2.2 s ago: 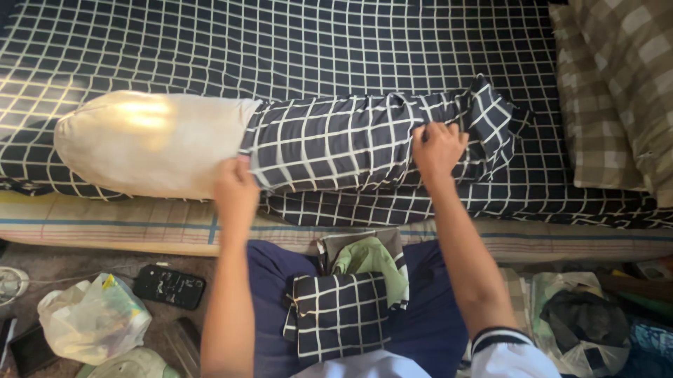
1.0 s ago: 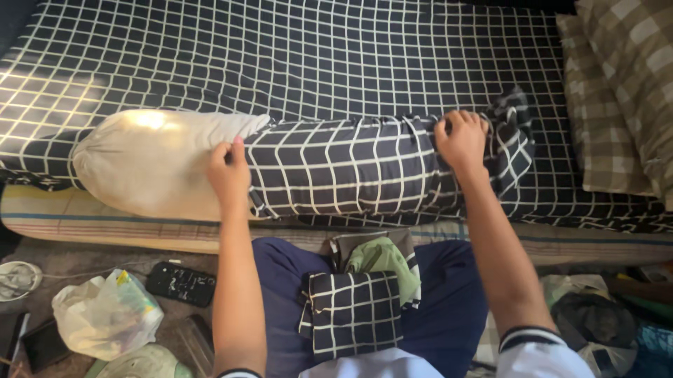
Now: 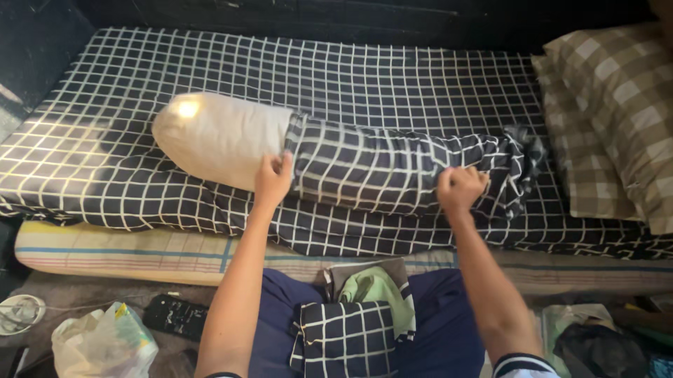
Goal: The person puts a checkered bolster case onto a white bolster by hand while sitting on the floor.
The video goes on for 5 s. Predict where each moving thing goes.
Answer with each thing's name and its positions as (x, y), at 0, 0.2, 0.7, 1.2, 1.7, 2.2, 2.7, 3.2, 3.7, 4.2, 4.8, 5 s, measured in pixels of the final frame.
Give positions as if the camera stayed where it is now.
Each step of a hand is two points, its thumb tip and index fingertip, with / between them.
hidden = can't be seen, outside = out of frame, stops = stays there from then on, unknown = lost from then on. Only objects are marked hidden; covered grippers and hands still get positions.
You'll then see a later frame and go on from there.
white bolster: (223, 139) (211, 140) (195, 141) (196, 144) (188, 141) (218, 121) (226, 120) (219, 127) (219, 132) (233, 127) (220, 141) (229, 137)
black checkered bolster case: (394, 170) (393, 174) (378, 178) (403, 188) (385, 183) (398, 152) (397, 159) (394, 168) (395, 175) (397, 171) (386, 182) (386, 175)
left hand: (289, 153)/(280, 162) (283, 142)/(278, 151) (249, 153)/(248, 159) (282, 135)/(267, 144) (260, 140)/(252, 147) (422, 183)/(418, 131) (416, 172)/(409, 125) (421, 166)/(404, 160) (412, 170)/(397, 155) (449, 137)/(434, 114) (421, 185)/(418, 159) (430, 157)/(425, 144)
right hand: (451, 166)/(451, 181) (447, 186)/(447, 196) (447, 191)/(448, 199) (450, 216)/(450, 225) (447, 207)/(447, 216) (462, 181)/(476, 182) (414, 200)/(418, 207) (471, 172)/(480, 183) (421, 174)/(423, 184) (481, 150)/(494, 158) (406, 156)/(414, 153) (459, 166)/(470, 164)

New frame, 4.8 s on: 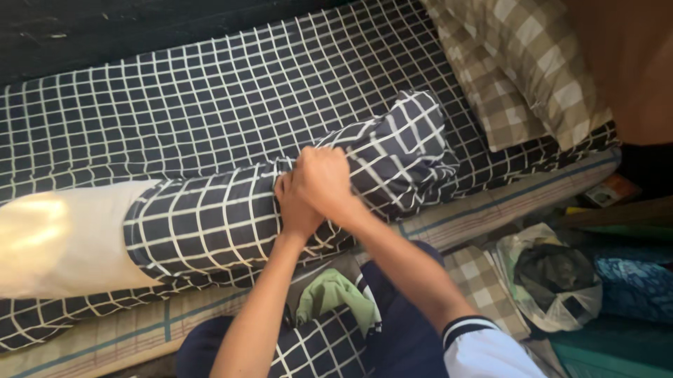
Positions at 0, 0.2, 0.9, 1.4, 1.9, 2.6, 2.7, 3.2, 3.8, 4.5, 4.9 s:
white bolster: (68, 239) (74, 232) (74, 227) (73, 234) (75, 241) (82, 231) (84, 227) (85, 211) (56, 246) (52, 253) (72, 209)
black checkered bolster case: (289, 202) (284, 196) (277, 186) (281, 198) (293, 209) (290, 195) (291, 194) (281, 175) (287, 200) (297, 203) (322, 129)
left hand: (329, 189)/(317, 165) (326, 160)/(318, 147) (336, 158)/(309, 125) (351, 205)/(331, 171) (326, 193)/(305, 178) (313, 156)/(300, 146) (340, 170)/(322, 156) (354, 157)/(326, 118) (311, 204)/(298, 180) (221, 179)/(190, 198) (198, 150)/(179, 156)
right hand: (298, 170)/(304, 165) (349, 164)/(358, 160) (335, 215)/(339, 219) (355, 142)/(378, 145) (373, 145)/(378, 147) (385, 202)/(393, 207) (389, 212)/(399, 214) (350, 202)/(353, 204) (327, 160)/(340, 140) (317, 152)/(336, 162) (337, 147)/(352, 154)

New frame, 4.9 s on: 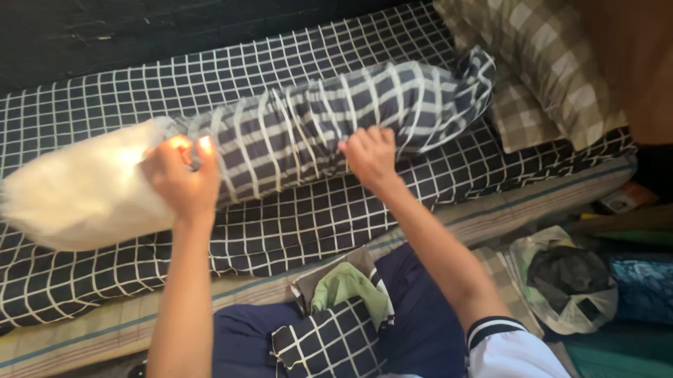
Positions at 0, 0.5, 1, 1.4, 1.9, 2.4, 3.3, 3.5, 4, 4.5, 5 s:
white bolster: (86, 191) (113, 195) (123, 202) (113, 201) (113, 206) (120, 201) (120, 199) (110, 208) (102, 214) (116, 209) (130, 195)
black checkered bolster case: (326, 126) (296, 162) (306, 171) (290, 174) (298, 179) (303, 173) (302, 174) (299, 180) (296, 192) (304, 178) (304, 163)
left hand: (207, 141)/(189, 147) (336, 173)/(307, 125) (342, 186)/(321, 153) (356, 152)/(334, 118) (360, 195)/(353, 164) (361, 163)/(350, 137) (365, 176)/(344, 152) (369, 195)/(347, 170) (355, 172)/(335, 146) (346, 147)/(326, 125) (369, 170)/(357, 119)
right hand: (340, 144)/(354, 151) (377, 150)/(389, 153) (345, 168)/(348, 170) (374, 171)/(381, 176) (391, 149)/(395, 156) (367, 183)/(375, 183) (366, 188)/(372, 192) (369, 137)/(393, 141) (380, 129)/(387, 138) (356, 166)/(361, 153) (353, 189)/(349, 185)

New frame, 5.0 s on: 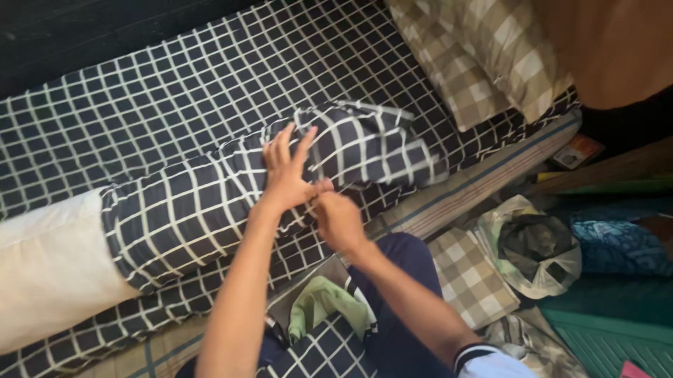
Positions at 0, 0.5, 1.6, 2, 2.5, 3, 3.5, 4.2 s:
white bolster: (58, 268) (60, 270) (44, 270) (48, 272) (47, 274) (41, 295) (46, 302) (58, 257)
black checkered bolster case: (263, 187) (267, 188) (261, 194) (266, 197) (265, 199) (251, 220) (249, 223) (254, 185)
left hand: (335, 185)/(313, 130) (311, 159)/(291, 136) (301, 170)/(297, 145) (319, 168)/(310, 160) (320, 184)/(314, 172) (344, 171)/(331, 158) (316, 183)/(311, 183) (346, 173)/(326, 149)
right hand: (322, 206)/(317, 202) (354, 204)/(368, 200) (327, 192)/(326, 190) (305, 227)/(305, 225) (343, 194)/(344, 187) (361, 172)/(365, 168) (304, 156)/(305, 157) (344, 186)/(351, 186)

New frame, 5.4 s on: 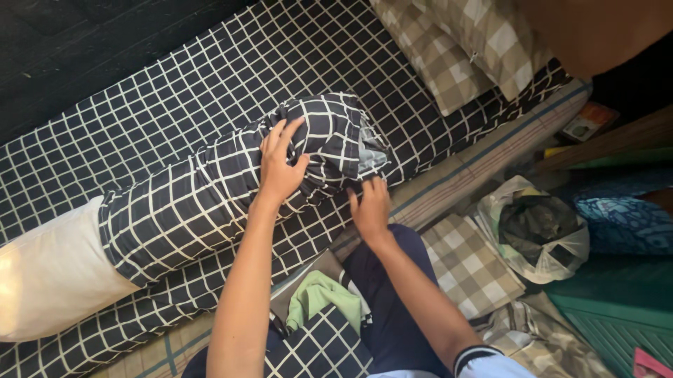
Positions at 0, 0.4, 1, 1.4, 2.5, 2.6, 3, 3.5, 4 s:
white bolster: (58, 271) (55, 281) (63, 270) (48, 292) outside outside (30, 315) (43, 313) (43, 312)
black checkered bolster case: (242, 187) (232, 195) (228, 191) (241, 208) (234, 214) (211, 197) (236, 205) (230, 208) (229, 209)
left hand: (307, 156)/(298, 121) (326, 155)/(297, 117) (322, 154)/(302, 123) (350, 204)/(325, 167) (132, 258)/(152, 262) (116, 261)/(136, 262) (264, 203)/(234, 174) (293, 214)/(266, 165) (291, 215)/(269, 175)
right hand: (350, 190)/(361, 184) (343, 205)/(342, 205) (319, 228)/(314, 223) (310, 240)/(303, 239) (306, 189)/(329, 195) (297, 176)/(320, 176) (309, 178)/(317, 175) (311, 190)/(316, 192) (309, 167)/(327, 171)

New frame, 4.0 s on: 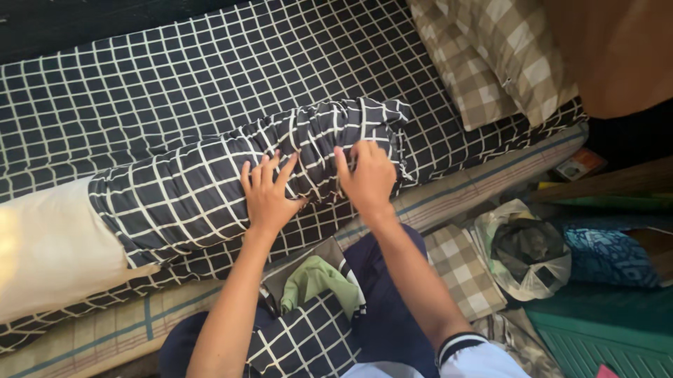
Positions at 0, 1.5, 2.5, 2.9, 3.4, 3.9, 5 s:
white bolster: (58, 249) (65, 277) (76, 272) (72, 279) (72, 279) (26, 275) outside
black checkered bolster case: (252, 181) (240, 216) (245, 205) (244, 207) (247, 210) (265, 202) (250, 188)
left hand: (307, 198)/(296, 154) (326, 176)/(325, 170) (339, 146)/(313, 133) (328, 157)/(309, 135) (328, 156)/(314, 135) (222, 166)/(204, 154) (98, 238)/(104, 258)
right hand: (339, 153)/(355, 160) (367, 126)/(371, 130) (348, 193)/(352, 195) (339, 214)/(344, 213) (364, 222)/(369, 219) (298, 154)/(305, 134) (336, 109)/(335, 106)

